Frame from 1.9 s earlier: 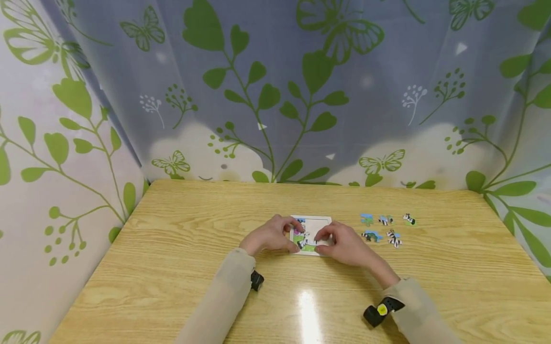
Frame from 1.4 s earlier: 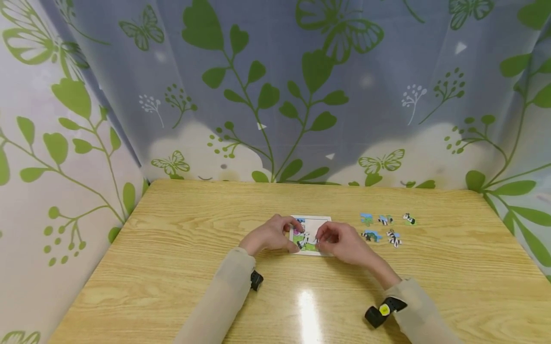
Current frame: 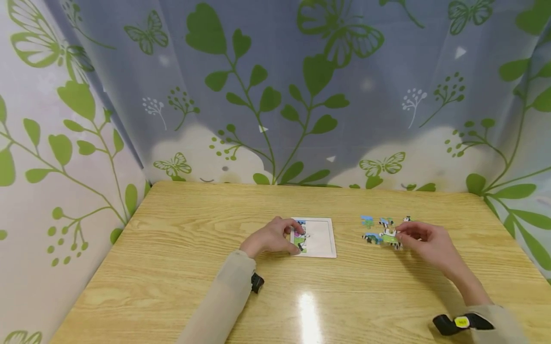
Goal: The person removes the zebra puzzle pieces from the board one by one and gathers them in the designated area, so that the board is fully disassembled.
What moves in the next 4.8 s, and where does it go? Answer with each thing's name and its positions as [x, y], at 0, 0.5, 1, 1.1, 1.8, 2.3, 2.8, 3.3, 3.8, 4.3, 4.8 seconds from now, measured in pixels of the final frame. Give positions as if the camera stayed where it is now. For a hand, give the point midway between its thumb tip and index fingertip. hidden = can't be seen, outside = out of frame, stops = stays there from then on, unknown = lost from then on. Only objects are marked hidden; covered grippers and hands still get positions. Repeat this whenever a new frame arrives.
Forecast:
green puzzle piece with white zebra legs: [390, 237] [413, 241] stops
left hand: [300, 241] [300, 240] [300, 240] [300, 240] [296, 225] stops
right hand: [391, 230] [413, 233] [413, 234] [412, 234] [380, 224] [344, 223] [316, 223] [303, 227] stops

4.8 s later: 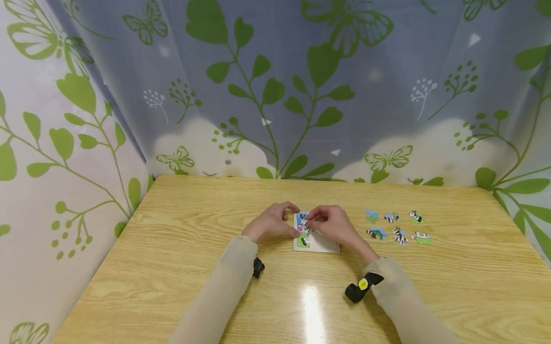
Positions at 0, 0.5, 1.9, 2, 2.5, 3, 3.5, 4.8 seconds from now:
blue corner puzzle piece with zebra head: [303, 219] [313, 216] [377, 248] [378, 252] [380, 257] stops
right hand: [307, 219] [317, 216] [377, 247] [378, 250] [378, 250] [345, 230] [317, 223] [308, 225]

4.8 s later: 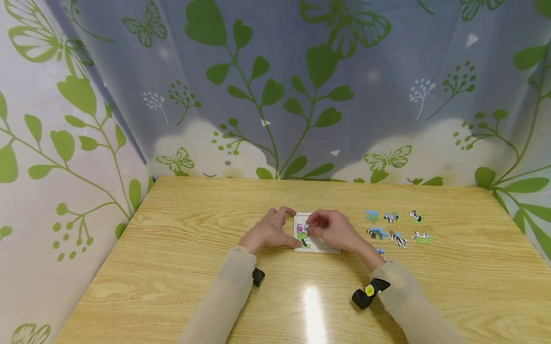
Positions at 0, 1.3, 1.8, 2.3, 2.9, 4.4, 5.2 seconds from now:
puzzle piece with pink zebra muzzle: [302, 228] [353, 231] [379, 242] [403, 255] [405, 256] stops
right hand: [307, 226] [354, 227] [380, 236] [400, 247] [402, 249] [324, 228] [304, 235]

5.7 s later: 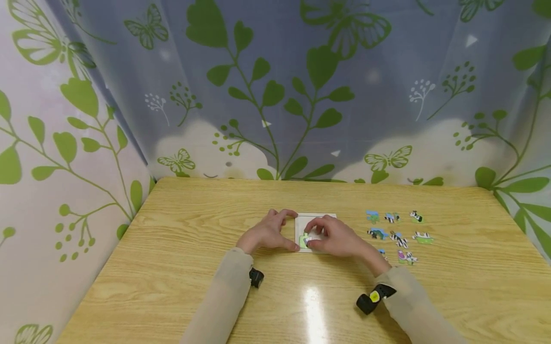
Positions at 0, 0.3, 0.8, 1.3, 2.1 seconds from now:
green corner puzzle piece with black hoof: [305, 241] [306, 240] [322, 235] [353, 233] [394, 242]
right hand: [306, 235] [310, 232] [324, 227] [351, 225] [392, 231]

